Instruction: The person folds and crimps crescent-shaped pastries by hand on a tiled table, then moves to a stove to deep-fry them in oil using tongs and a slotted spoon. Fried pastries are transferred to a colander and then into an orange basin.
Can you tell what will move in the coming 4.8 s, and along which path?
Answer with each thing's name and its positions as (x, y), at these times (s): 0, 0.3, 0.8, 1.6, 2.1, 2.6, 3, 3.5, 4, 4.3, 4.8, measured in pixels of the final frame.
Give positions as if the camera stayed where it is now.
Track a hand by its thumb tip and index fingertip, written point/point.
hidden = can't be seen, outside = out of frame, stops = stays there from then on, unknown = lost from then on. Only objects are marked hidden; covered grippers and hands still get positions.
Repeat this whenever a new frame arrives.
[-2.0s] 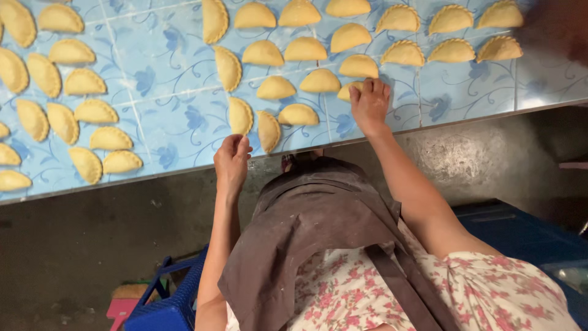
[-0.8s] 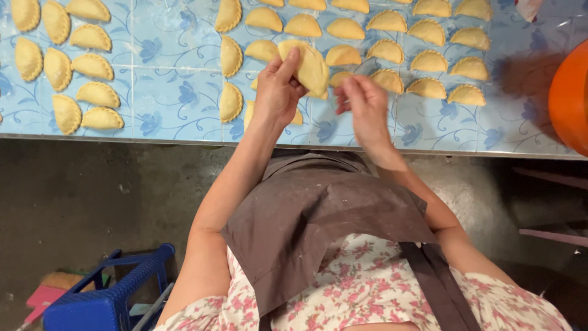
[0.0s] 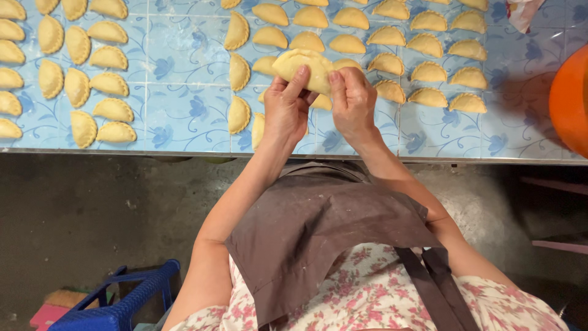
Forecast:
crescent-shaped yellow pastry: (304, 69) (301, 76) (308, 91) (306, 103) (307, 109) (300, 92) (275, 75) (269, 76) (273, 76) (278, 75) (287, 77)
left hand: (301, 69)/(302, 61) (300, 75)/(302, 68) (303, 89)/(307, 80) (305, 96)/(310, 95) (312, 101)/(308, 110) (293, 81)/(301, 83) (276, 74)/(273, 65) (270, 74)/(267, 66) (273, 75)/(269, 66) (279, 77)/(274, 67) (293, 83)/(288, 72)
right hand: (333, 70)/(333, 78) (326, 72)/(327, 75) (328, 76)/(326, 76) (316, 84)/(312, 78) (306, 85)/(309, 84) (309, 60)/(305, 56) (302, 97)/(298, 106) (297, 100)/(296, 108) (306, 96)/(303, 104) (304, 93)/(307, 96) (324, 91)/(318, 98)

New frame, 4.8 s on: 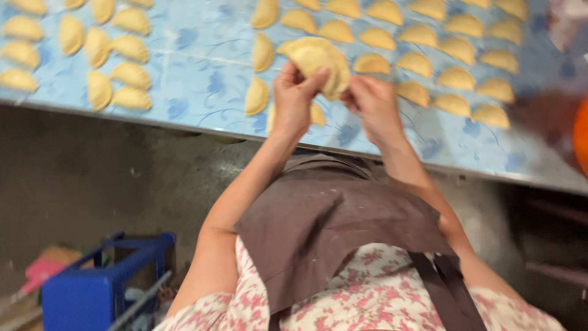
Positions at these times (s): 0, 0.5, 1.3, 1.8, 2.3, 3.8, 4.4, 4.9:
crescent-shaped yellow pastry: (317, 63) (319, 68) (328, 72) (342, 79) (343, 80) (340, 106) (330, 122) (332, 136)
left hand: (323, 70)/(319, 58) (328, 75)/(322, 58) (334, 73)/(333, 68) (340, 76)/(342, 72) (341, 81)/(343, 74) (347, 99)/(346, 104) (339, 114)/(329, 119) (337, 128)/(325, 132)
right hand: (352, 82)/(345, 88) (345, 73)/(345, 73) (353, 75)/(351, 83) (357, 75)/(360, 81) (353, 85)/(354, 86) (356, 96)/(350, 102) (342, 110)/(337, 112) (337, 119)/(336, 122)

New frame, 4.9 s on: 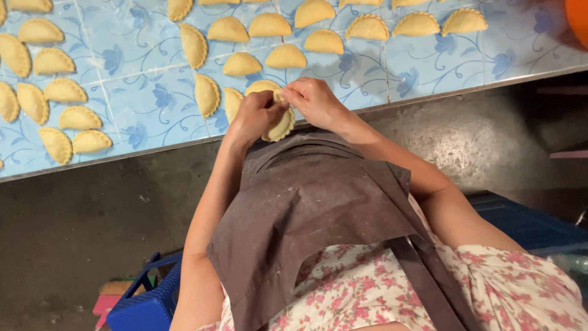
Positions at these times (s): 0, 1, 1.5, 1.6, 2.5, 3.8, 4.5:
crescent-shaped yellow pastry: (280, 118) (339, 105) (327, 82) (333, 80) stops
crescent-shaped yellow pastry: (324, 41) (324, 41) (324, 41) (324, 41) (314, 50) (328, 24) (340, 43)
left hand: (287, 104)/(278, 112) (328, 89)/(330, 91) (307, 100)/(307, 106) (305, 104)/(305, 110) (298, 70)/(315, 83) (324, 26)/(320, 16) (337, 39)/(337, 24)
right hand: (284, 94)/(285, 97) (328, 80)/(329, 66) (327, 91)/(332, 82) (323, 68)/(335, 64) (315, 61)/(312, 43) (365, 6)/(356, 8) (357, 13)/(355, 17)

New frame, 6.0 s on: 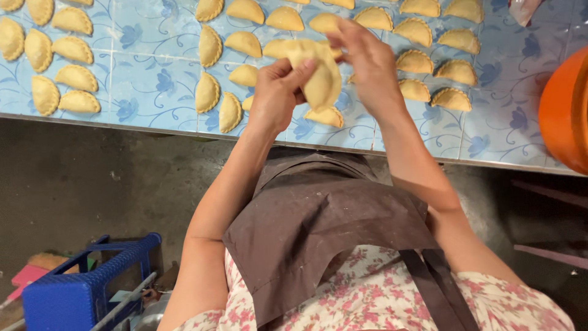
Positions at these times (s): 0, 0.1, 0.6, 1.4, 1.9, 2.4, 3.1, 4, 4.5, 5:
crescent-shaped yellow pastry: (315, 72) (308, 61) (298, 54) (295, 52) (308, 55) (320, 57) (324, 67) (326, 74) (324, 85) (333, 97)
left hand: (310, 62)/(318, 64) (300, 55)/(306, 52) (296, 52)/(296, 43) (294, 53)/(293, 43) (308, 57)/(305, 49) (321, 60)/(318, 48) (325, 72)/(323, 60) (323, 65)/(326, 60) (329, 75)/(331, 75) (338, 79)/(340, 88)
right hand: (352, 37)/(338, 27) (343, 60)/(330, 61) (332, 88)/(321, 96) (330, 85)/(320, 86) (336, 74)/(333, 77) (344, 71)/(343, 71) (345, 72)/(348, 75) (350, 79)/(344, 84) (343, 84)/(344, 83) (350, 85)/(352, 88)

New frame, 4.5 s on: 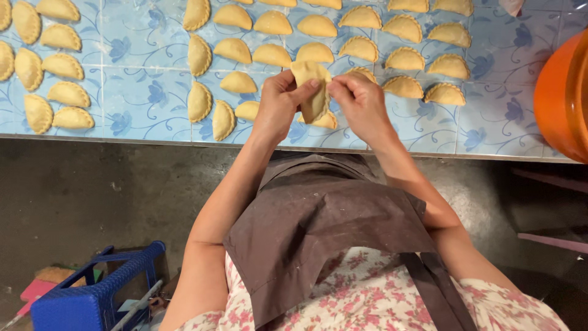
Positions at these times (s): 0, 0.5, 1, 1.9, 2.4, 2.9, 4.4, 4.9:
crescent-shaped yellow pastry: (312, 89) (322, 100) (323, 109) (318, 117) (317, 125) (315, 133) (317, 91) (324, 91)
left hand: (316, 79)/(319, 79) (326, 83)/(329, 91) (329, 94)/(328, 103) (329, 108)/(321, 114) (330, 115)/(320, 121) (327, 122)/(314, 126) (265, 105)/(269, 109) (238, 117)/(244, 123)
right hand: (331, 87)/(332, 86) (339, 87)/(341, 90) (337, 90)/(342, 93) (337, 102)/(336, 104) (332, 106)/(331, 106) (327, 110)/(330, 113) (319, 89)/(318, 82) (316, 61)/(317, 37)

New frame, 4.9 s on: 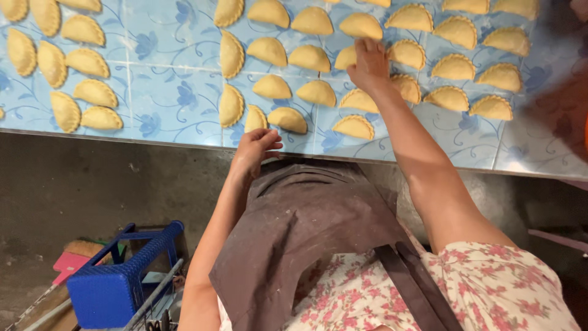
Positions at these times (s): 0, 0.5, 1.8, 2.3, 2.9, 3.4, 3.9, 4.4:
crescent-shaped yellow pastry: (350, 58) (350, 68) (379, 84) (360, 98) (291, 110) (267, 122) (278, 110) (288, 108)
left hand: (274, 131)/(278, 135) (290, 127)/(293, 130) (373, 89)/(366, 73) (356, 97)/(351, 83) (292, 102)/(293, 88) (268, 118)/(273, 103) (274, 95)/(288, 90) (292, 98)/(298, 90)
right hand: (354, 65)/(358, 40) (354, 79)/(354, 54) (406, 106)/(394, 111) (395, 97)/(394, 98) (328, 109)/(325, 97) (280, 106)/(285, 102) (290, 83)/(292, 82) (300, 77)/(300, 76)

